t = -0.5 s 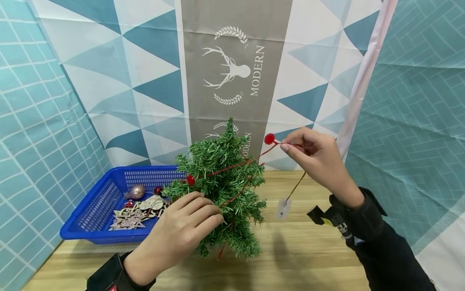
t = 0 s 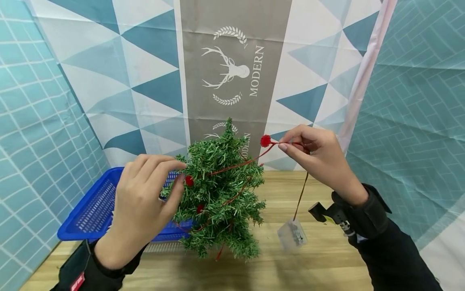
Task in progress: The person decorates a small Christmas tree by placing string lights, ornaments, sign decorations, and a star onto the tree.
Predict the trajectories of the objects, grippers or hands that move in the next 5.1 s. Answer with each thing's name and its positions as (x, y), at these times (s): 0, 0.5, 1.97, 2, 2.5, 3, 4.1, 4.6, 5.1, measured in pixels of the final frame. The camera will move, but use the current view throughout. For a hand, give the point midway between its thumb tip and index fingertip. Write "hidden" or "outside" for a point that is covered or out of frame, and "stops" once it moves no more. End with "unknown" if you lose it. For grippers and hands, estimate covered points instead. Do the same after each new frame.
small green Christmas tree: (220, 190) (220, 190) (217, 191) (217, 190) (217, 189) (222, 189) (220, 198) (220, 200) (224, 203)
red pom-pom string lights with battery box: (238, 179) (242, 181) (238, 176) (238, 175) (228, 166) (229, 169) (240, 187) (243, 189) (243, 195)
left hand: (181, 173) (195, 182) (247, 219) (246, 219) (245, 223) (232, 227) (239, 161) (227, 164) (221, 173)
right hand: (280, 148) (286, 152) (284, 143) (282, 142) (251, 118) (245, 142) (253, 168) (265, 196) (297, 214)

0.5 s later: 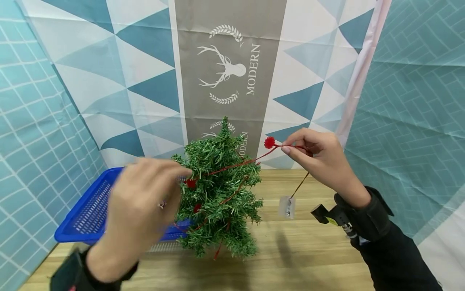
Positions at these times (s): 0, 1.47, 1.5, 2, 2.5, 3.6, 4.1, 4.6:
small green Christmas tree: (219, 189) (213, 190) (213, 190) (214, 188) (219, 188) (217, 197) (217, 200) (220, 202)
red pom-pom string lights with battery box: (238, 179) (235, 174) (235, 174) (225, 165) (226, 168) (237, 186) (240, 188) (239, 193)
left hand: (191, 182) (243, 218) (243, 218) (242, 222) (229, 225) (235, 160) (223, 163) (217, 172)
right hand: (282, 150) (280, 142) (278, 140) (247, 117) (242, 141) (250, 166) (262, 194) (294, 211)

